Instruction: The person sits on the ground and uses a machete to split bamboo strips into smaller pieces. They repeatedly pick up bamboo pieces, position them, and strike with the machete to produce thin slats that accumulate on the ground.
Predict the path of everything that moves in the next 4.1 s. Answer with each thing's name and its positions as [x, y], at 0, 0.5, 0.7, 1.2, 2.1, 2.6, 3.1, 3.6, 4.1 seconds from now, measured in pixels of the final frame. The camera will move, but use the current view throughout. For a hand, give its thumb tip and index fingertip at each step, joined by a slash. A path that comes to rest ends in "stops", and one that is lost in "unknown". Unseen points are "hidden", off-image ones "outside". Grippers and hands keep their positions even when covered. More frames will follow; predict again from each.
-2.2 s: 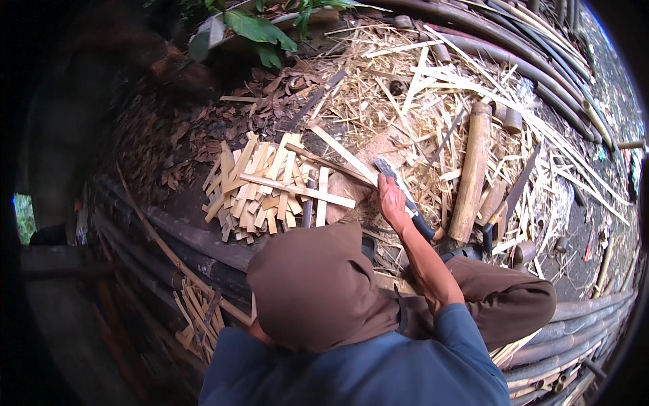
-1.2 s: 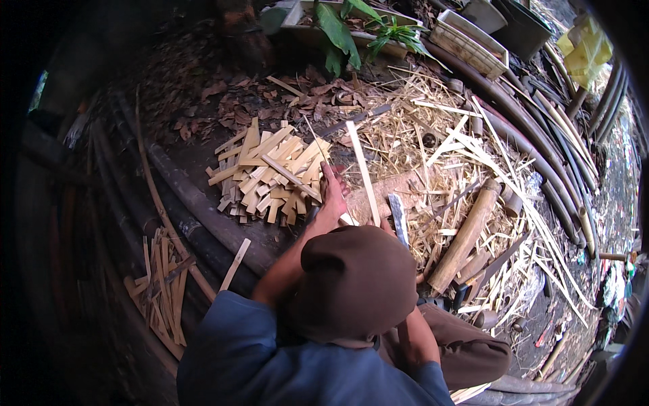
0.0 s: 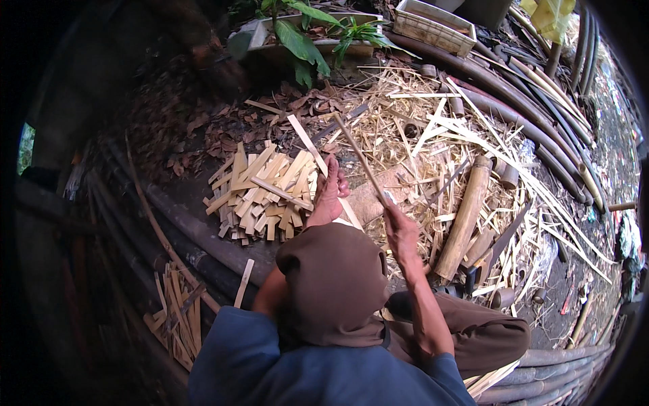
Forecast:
machete with black handle: [398, 226] [398, 226] [398, 226] [398, 226] [398, 226] [387, 223] [399, 219] [416, 230] [412, 219]
pale flat bamboo strip: [363, 161] [327, 166] [315, 163] [209, 244] hidden hidden hidden hidden hidden
thin tan bamboo strip: [326, 172] [322, 169] [309, 168] [206, 247] hidden hidden hidden hidden hidden
long bamboo strip with dark skin: [298, 202] [298, 202] [298, 202] [298, 202] [298, 202] [309, 202] [293, 165] [343, 162] [348, 161]
left hand: [332, 160]/[334, 155] [345, 170]/[348, 175] [340, 166]/[348, 178] [189, 253]/[189, 253] [225, 250]/[224, 244] [306, 196]/[305, 201] [298, 163]/[293, 153] [332, 145]/[326, 139] [338, 144]/[343, 140]
right hand: [386, 215]/[387, 200] [358, 211]/[360, 191] [358, 222]/[361, 201] [395, 244]/[400, 224] [452, 306]/[464, 296] [431, 288]/[444, 278] [401, 248]/[409, 246] [398, 256]/[400, 258] [397, 250]/[406, 240]

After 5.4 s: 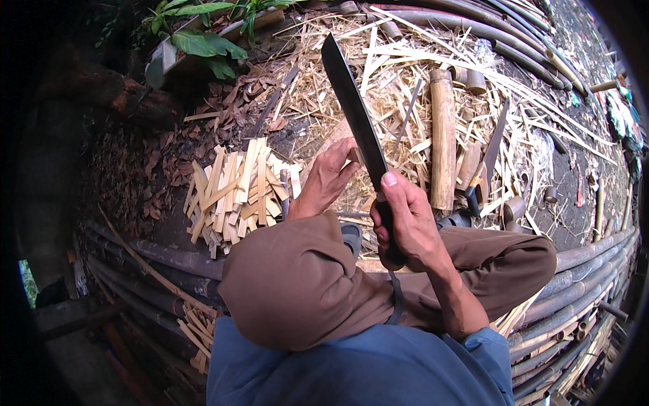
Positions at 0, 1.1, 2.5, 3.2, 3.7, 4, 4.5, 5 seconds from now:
machete with black handle: [367, 142] [344, 128] [318, 177] [314, 186] [303, 171] [302, 172] [315, 168] [286, 182]
long bamboo strip with dark skin: [355, 155] [352, 154] [300, 146] stops
left hand: [357, 162]/[363, 145] [348, 157]/[342, 145] [240, 140]/[253, 155] [227, 146]/[243, 158] [224, 148]/[240, 158] [226, 144]/[241, 156] [224, 143]/[240, 156] [231, 147]/[244, 158]
right hand: [387, 175]/[362, 167] [366, 183]/[372, 152] [328, 177]/[334, 180] [329, 180]/[333, 185] [324, 181]/[329, 187] [320, 190]/[327, 192] [330, 188]/[334, 187] [323, 200]/[328, 196]

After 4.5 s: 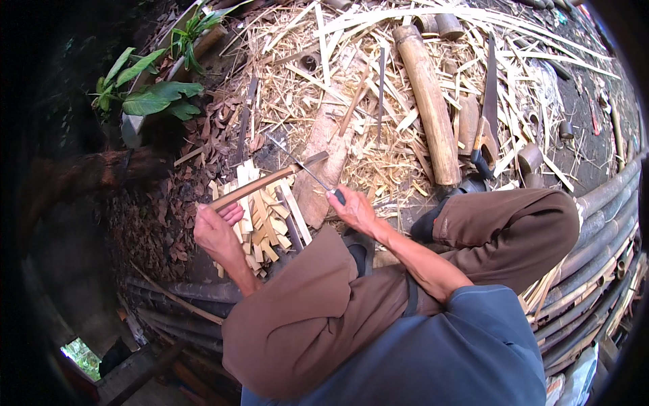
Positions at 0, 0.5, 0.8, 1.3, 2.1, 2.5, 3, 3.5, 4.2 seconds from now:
machete with black handle: [309, 172] [285, 197] [282, 194] [335, 181] [345, 121] [343, 132] [325, 150] [316, 162] [309, 160]
long bamboo strip with dark skin: [269, 180] [269, 180] [270, 178] [276, 174] [270, 151] [287, 136] [303, 150] [313, 151] [308, 153]
left hand: [200, 203]/[221, 204] [208, 203]/[226, 204] [205, 199]/[227, 202] [201, 203]/[217, 202] [258, 132]/[268, 124] [288, 129]/[289, 116] [291, 152]/[313, 147] [301, 153]/[322, 142] [300, 155]/[316, 146]
right hand: [323, 197]/[328, 192] [318, 213]/[324, 204] [315, 215]/[324, 208] [355, 202]/[365, 202] [365, 178]/[367, 141] [374, 196]/[369, 157] [362, 208]/[349, 174] [350, 212]/[342, 180] [347, 220]/[338, 181]

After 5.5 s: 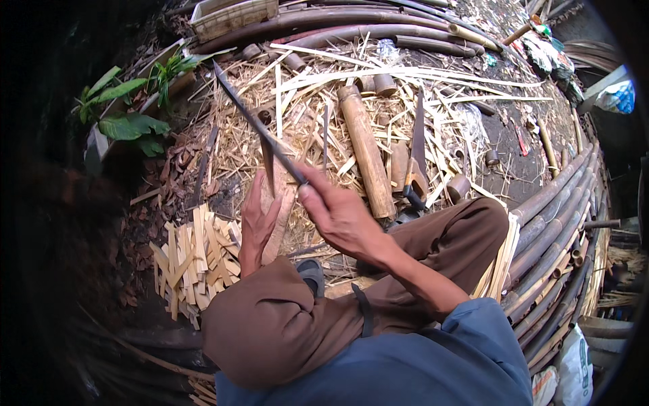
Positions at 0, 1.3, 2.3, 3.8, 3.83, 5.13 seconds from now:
machete with black handle: [274, 145] [304, 137] [320, 122] [303, 166] [302, 167] [261, 202]
long bamboo strip with dark skin: [268, 154] [290, 166] [306, 127] [300, 134] [299, 135] [215, 161]
left hand: [270, 197]/[258, 176] [306, 121]/[301, 116] [326, 105]/[319, 103] [314, 106]/[308, 108] [311, 108]/[306, 110] [235, 131]/[227, 128]
right hand: [302, 194]/[293, 169] [316, 167]/[323, 169] [337, 148]/[342, 145] [316, 188]/[320, 185] [316, 188]/[321, 185] [273, 220]/[281, 208]

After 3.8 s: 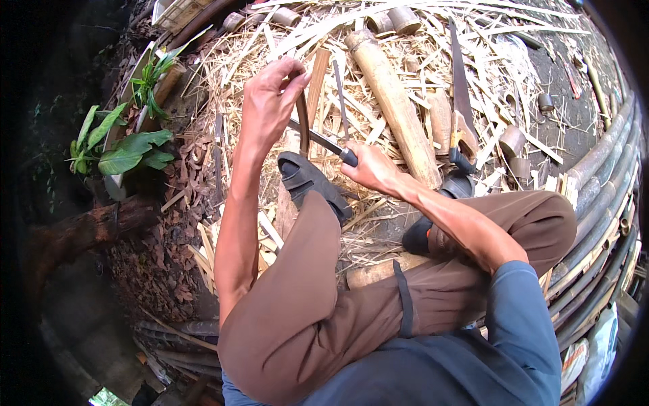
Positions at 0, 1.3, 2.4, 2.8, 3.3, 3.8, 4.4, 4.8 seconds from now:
machete with black handle: [322, 141] [283, 188] [315, 199] [316, 205] [285, 229] [319, 196] [308, 210] [303, 214]
long bamboo strip with dark skin: [302, 115] [217, 167] [236, 199] [237, 220] [245, 226] [238, 220] [269, 245] [250, 232]
left hand: [309, 77]/[304, 78] [226, 128]/[218, 126] [195, 174]/[209, 167] [205, 225]/[219, 214] [215, 240]/[228, 234] [255, 204]/[253, 194] [228, 257]/[267, 251] [218, 265]/[233, 255]
right hand: [344, 165]/[349, 158] [302, 207]/[309, 189] [342, 212]/[343, 200] [335, 229]/[345, 215] [313, 244]/[321, 234] [341, 211]/[347, 213] [331, 225]/[341, 217] [320, 235]/[329, 224]

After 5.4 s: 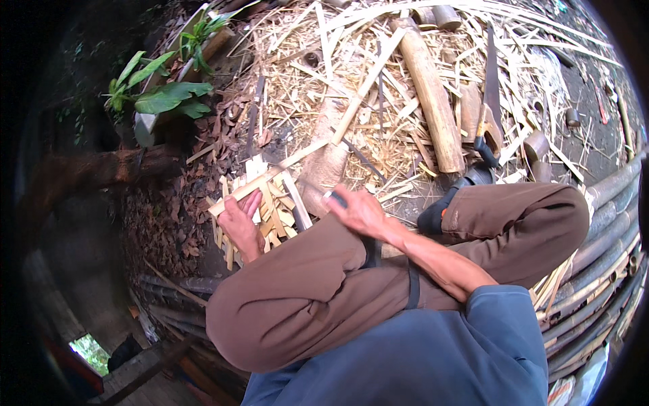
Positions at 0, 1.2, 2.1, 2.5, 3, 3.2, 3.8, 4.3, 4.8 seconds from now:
machete with black handle: [309, 185] [342, 168] [315, 197] stops
long bamboo strip with dark skin: [270, 175] [265, 170] [297, 159] [315, 169] [288, 108] [297, 101] [271, 152] [290, 184] [336, 192]
pale split bamboo slat: [368, 85] [368, 85] [368, 85] [376, 71] [276, 112] [285, 106] [253, 169] [269, 204] [313, 277]
left hand: [227, 196]/[246, 194] [229, 185]/[237, 174] [306, 210]/[295, 195] [328, 206]/[317, 196] [313, 161]/[307, 152] [324, 157]/[313, 145] [211, 131]/[229, 122] [205, 213]/[156, 178] [250, 230]/[239, 237]
right hand: [331, 203]/[339, 196] [364, 182]/[371, 182] [363, 155]/[367, 153] [368, 89]/[376, 89] [318, 151]/[315, 150] [326, 150]/[321, 147] [344, 188]/[348, 190] [432, 165]/[440, 156] [461, 188]/[478, 179]

